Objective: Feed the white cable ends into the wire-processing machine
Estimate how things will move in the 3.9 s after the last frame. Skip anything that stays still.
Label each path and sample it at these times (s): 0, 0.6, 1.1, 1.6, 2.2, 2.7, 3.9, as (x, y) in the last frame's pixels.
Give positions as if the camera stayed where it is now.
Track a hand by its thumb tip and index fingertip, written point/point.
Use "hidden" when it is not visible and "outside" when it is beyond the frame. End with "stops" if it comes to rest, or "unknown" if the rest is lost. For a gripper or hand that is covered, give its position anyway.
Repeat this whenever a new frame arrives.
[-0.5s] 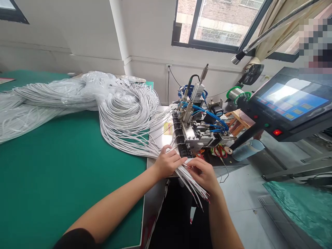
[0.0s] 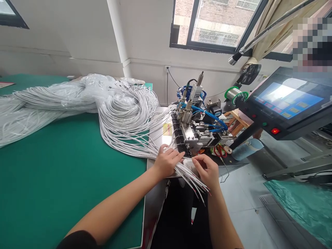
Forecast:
left hand: (181, 159)/(185, 153) (174, 157)/(181, 157) (176, 160)/(180, 159) (176, 159)/(180, 159) (178, 160)/(184, 157) (175, 159)/(185, 157) (173, 157)/(184, 153)
right hand: (194, 160)/(193, 162) (194, 159)/(194, 161) (194, 160)/(193, 163) (193, 161)/(194, 163) (196, 157)/(196, 160) (195, 154)/(196, 158) (193, 151)/(195, 157)

